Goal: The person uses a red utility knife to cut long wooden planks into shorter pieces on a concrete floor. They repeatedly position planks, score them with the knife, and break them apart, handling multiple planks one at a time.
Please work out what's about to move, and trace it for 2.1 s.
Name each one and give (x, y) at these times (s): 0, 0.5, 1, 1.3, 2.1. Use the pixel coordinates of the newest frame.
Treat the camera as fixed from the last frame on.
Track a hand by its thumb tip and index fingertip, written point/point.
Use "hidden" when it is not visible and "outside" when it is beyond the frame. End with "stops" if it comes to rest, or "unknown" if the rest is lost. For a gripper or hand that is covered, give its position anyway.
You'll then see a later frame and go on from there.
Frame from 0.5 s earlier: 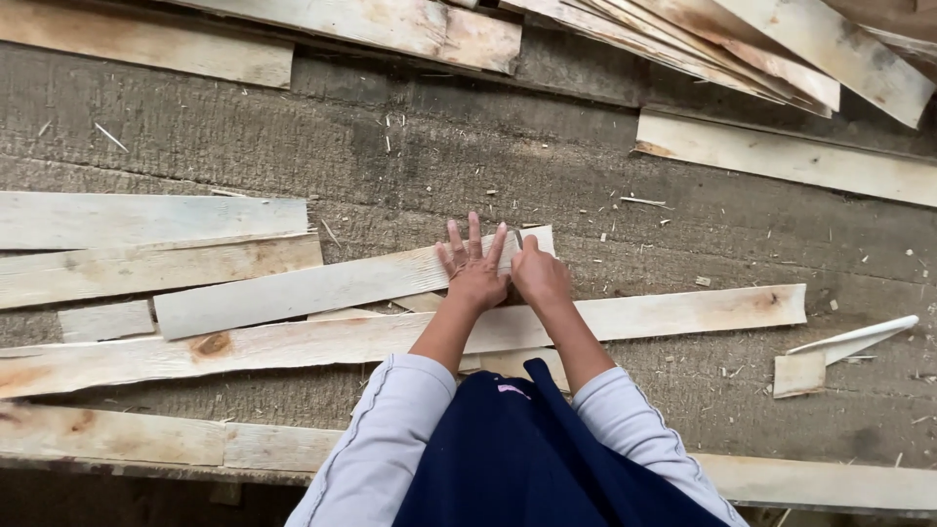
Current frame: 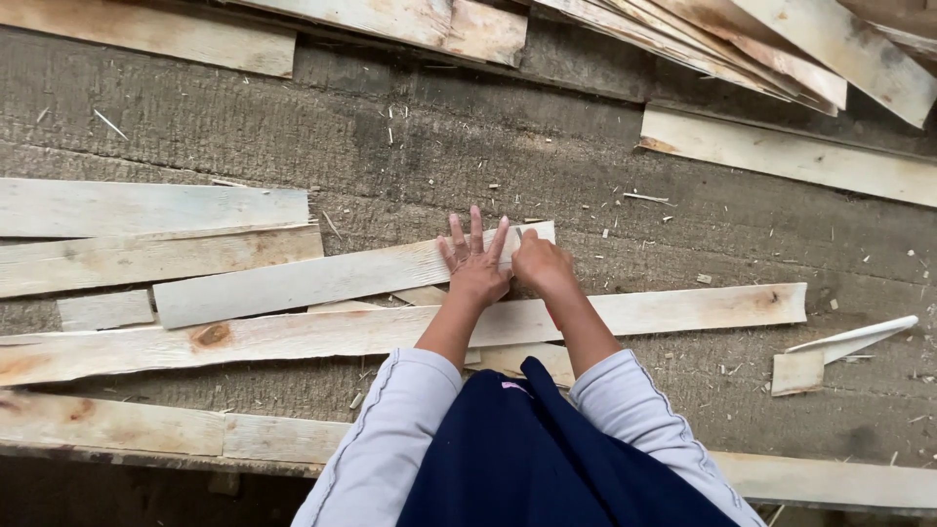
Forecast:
short pale wooden plank: (351, 275) (352, 277) (370, 289) (363, 310) (383, 277)
red utility knife: (520, 239) (527, 278) (561, 335) (556, 341) (544, 331)
left hand: (512, 272)/(505, 222) (516, 273)/(503, 222) (529, 263)/(522, 256) (526, 272)/(519, 264) (493, 336)/(503, 293)
right hand: (516, 246)/(526, 247) (530, 295)/(535, 299) (558, 257)/(558, 258) (547, 277)/(553, 287) (546, 308)/(546, 289)

